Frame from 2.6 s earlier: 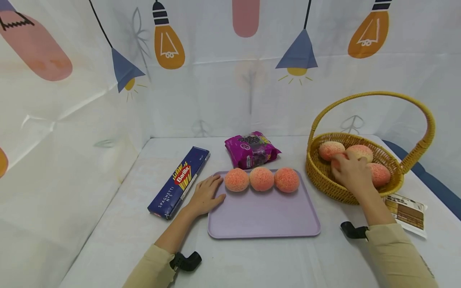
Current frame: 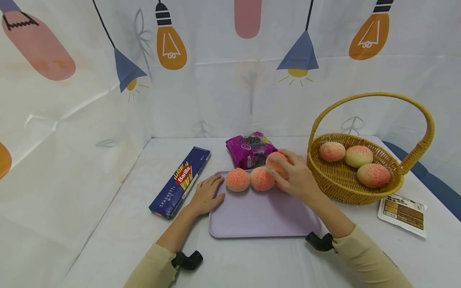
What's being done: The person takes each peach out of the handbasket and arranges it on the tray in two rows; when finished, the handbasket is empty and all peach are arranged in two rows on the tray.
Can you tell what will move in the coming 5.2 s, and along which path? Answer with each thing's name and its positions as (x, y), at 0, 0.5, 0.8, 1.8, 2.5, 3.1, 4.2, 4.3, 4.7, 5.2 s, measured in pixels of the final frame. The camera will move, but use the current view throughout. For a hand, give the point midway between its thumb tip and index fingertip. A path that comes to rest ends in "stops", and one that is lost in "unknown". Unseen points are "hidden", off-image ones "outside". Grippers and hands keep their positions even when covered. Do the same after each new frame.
pink and yellow peach: (277, 164) (262, 171) (251, 179) (231, 197) (226, 205) (229, 207) stops
right hand: (273, 167) (257, 176) (245, 185) (226, 206) (219, 212) (222, 213) (235, 204) (240, 200) (259, 185) (286, 171)

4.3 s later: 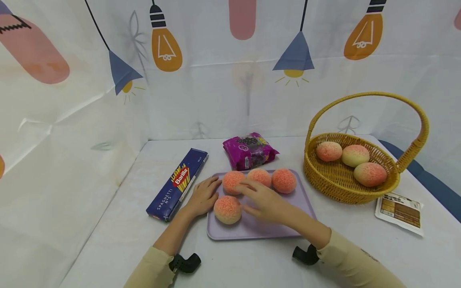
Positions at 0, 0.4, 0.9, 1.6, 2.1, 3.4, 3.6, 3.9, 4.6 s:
pink and yellow peach: (370, 174) (370, 174) (370, 174) (370, 174) (370, 174) (363, 172) (363, 171) (359, 166) (353, 160)
right hand: (237, 201) (256, 186) (284, 172) (322, 162) (348, 164) (360, 168) (360, 168) (358, 162) (354, 157)

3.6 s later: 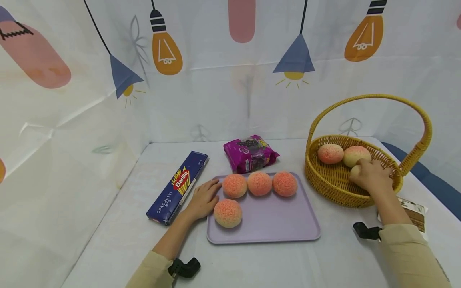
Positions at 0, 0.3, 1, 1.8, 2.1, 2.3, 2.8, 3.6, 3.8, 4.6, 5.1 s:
pink and yellow peach: (364, 174) (360, 169) (354, 163) (330, 159) (317, 160) (312, 160) (298, 164) (275, 178) (270, 182) (255, 203) (253, 208)
right hand: (361, 171) (360, 165) (356, 159) (330, 159) (318, 160) (311, 161) (296, 165) (271, 182) (266, 186) (251, 210) (248, 217)

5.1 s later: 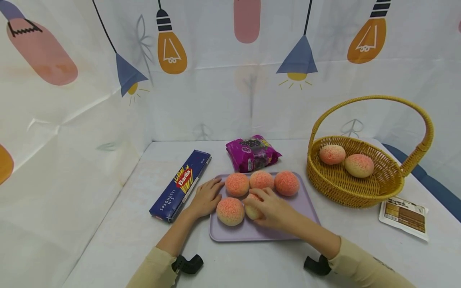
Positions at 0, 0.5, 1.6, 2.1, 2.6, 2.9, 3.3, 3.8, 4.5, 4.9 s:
right hand: (251, 215) (251, 212) (297, 165) (311, 158) (322, 156) (324, 156) (329, 160) (329, 153) stops

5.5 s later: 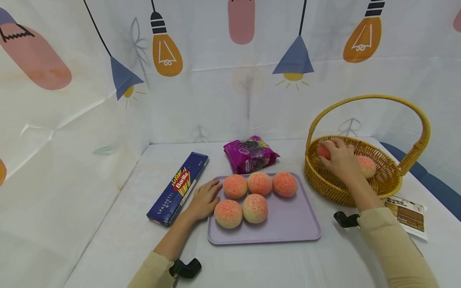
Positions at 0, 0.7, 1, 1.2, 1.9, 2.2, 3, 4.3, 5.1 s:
pink and yellow peach: (328, 150) (316, 151) (312, 155) (305, 161) (284, 186) (281, 194) (272, 207) stops
right hand: (325, 149) (313, 153) (308, 157) (301, 164) (278, 190) (274, 200) (267, 212) (272, 204) (312, 171)

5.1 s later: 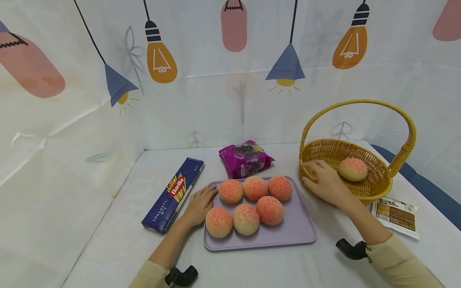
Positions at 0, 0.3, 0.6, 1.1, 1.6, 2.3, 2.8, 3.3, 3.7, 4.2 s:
pink and yellow peach: (352, 169) (352, 169) (352, 169) (354, 168) (352, 169) (351, 167) (349, 162) (339, 159) (328, 160) (311, 168)
right hand: (306, 173) (311, 170) (319, 168) (337, 163) (348, 162) (345, 163) (344, 162) (337, 160) (325, 162) (308, 172)

